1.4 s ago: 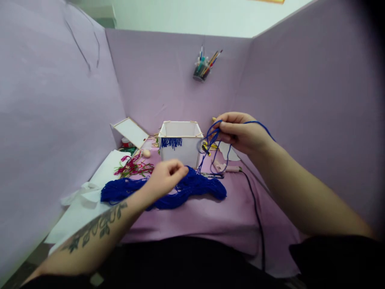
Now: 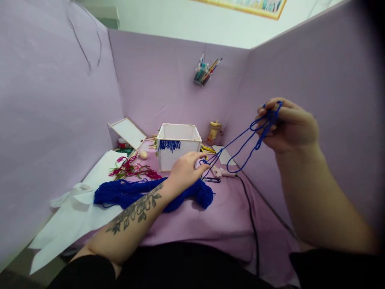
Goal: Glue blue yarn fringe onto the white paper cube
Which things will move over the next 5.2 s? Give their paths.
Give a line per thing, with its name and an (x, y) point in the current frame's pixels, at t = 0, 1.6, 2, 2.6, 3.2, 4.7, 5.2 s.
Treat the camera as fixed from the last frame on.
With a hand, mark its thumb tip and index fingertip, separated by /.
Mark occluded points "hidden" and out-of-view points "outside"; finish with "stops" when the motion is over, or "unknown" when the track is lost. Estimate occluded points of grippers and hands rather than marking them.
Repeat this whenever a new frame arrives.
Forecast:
blue yarn skein: (171, 199) (167, 200) (165, 194) (167, 193) (168, 197) (166, 196) (165, 196)
left hand: (207, 166)/(208, 158) (189, 171)/(190, 173) (186, 151)/(184, 158) (144, 148)/(139, 153) (195, 166)/(194, 160) (192, 160)/(188, 168) (198, 145)/(200, 148)
right hand: (270, 112)/(269, 106) (292, 114)/(291, 109) (230, 174)/(235, 174) (222, 159)/(219, 161) (198, 165)/(203, 171) (216, 174)/(215, 152) (187, 152)/(192, 162)

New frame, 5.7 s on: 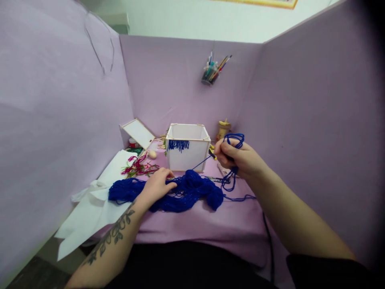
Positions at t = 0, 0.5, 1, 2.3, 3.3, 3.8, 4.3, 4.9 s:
left hand: (176, 184)/(175, 180) (175, 198)/(173, 201) (176, 191)/(179, 192) (174, 174)/(176, 168) (169, 176)/(171, 168) (187, 162)/(191, 156) (191, 121)/(193, 123) (177, 120)/(180, 126)
right hand: (220, 142)/(216, 153) (223, 186)/(215, 193) (223, 243)/(210, 253) (210, 120)/(206, 128) (248, 108)/(243, 114) (268, 62)/(263, 74) (220, 107)/(217, 112) (180, 123)/(182, 132)

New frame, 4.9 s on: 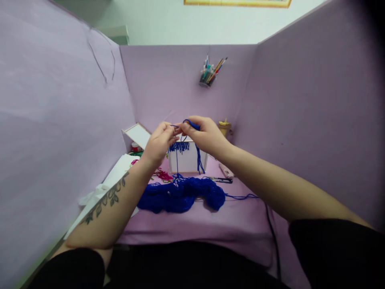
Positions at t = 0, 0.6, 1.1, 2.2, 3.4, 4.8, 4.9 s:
left hand: (175, 123)/(179, 129) (145, 128)/(142, 140) (132, 132)/(132, 144) (129, 155)/(126, 163) (137, 156)/(132, 163) (201, 169)/(201, 149) (204, 161)/(206, 156)
right hand: (178, 126)/(181, 134) (189, 165)/(184, 165) (184, 178)/(182, 178) (187, 174)/(190, 175) (192, 174)/(192, 178) (220, 150)/(212, 135) (227, 143)/(221, 129)

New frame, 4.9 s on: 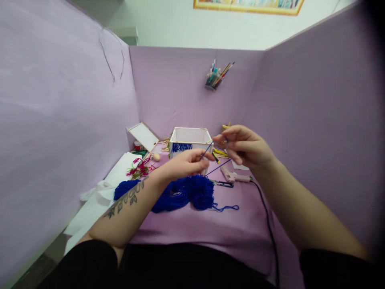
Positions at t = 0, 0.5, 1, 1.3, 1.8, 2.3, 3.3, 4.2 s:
left hand: (208, 163)/(209, 158) (205, 127)/(201, 135) (186, 155)/(183, 160) (200, 119)/(197, 128) (190, 151)/(189, 158) (192, 140)/(194, 146) (196, 164)/(195, 162) (206, 177)/(208, 171)
right hand: (232, 146)/(227, 132) (200, 151)/(194, 145) (272, 101)/(270, 106) (194, 149)/(188, 153) (261, 107)/(258, 114) (220, 121)/(217, 131) (256, 106)/(261, 109) (313, 56)/(327, 64)

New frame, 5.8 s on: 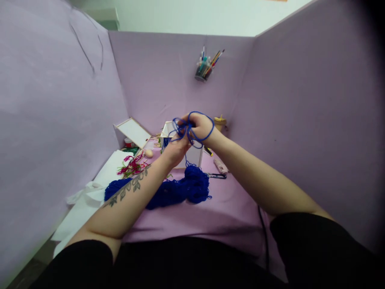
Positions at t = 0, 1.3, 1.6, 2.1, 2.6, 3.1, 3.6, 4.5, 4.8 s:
blue yarn skein: (171, 190) (170, 190) (170, 190) (168, 188) (165, 190) (164, 190) (180, 184) (184, 196) (185, 194)
right hand: (183, 131)/(181, 126) (211, 187)/(217, 188) (218, 172)/(220, 174) (242, 159)/(250, 170) (270, 209)/(253, 198) (195, 192)/(191, 183) (236, 162)/(238, 160) (215, 124)/(212, 131) (198, 88)/(190, 100)

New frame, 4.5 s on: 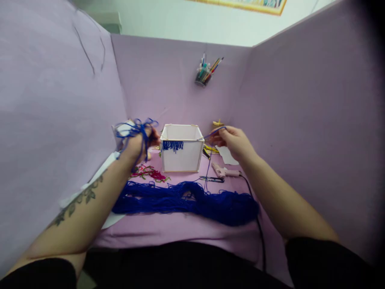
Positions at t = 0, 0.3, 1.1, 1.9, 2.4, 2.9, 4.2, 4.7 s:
blue yarn skein: (183, 201) (185, 199) (182, 194) (180, 88) (143, 80) (167, 198) stops
left hand: (153, 127)/(155, 134) (206, 158)/(203, 157) (148, 134)/(148, 138) (23, 120)/(31, 117) outside (133, 111)/(139, 114) (183, 135)/(180, 136) (199, 141)/(201, 135)
right hand: (215, 129)/(211, 136) (201, 96)/(192, 106) unknown

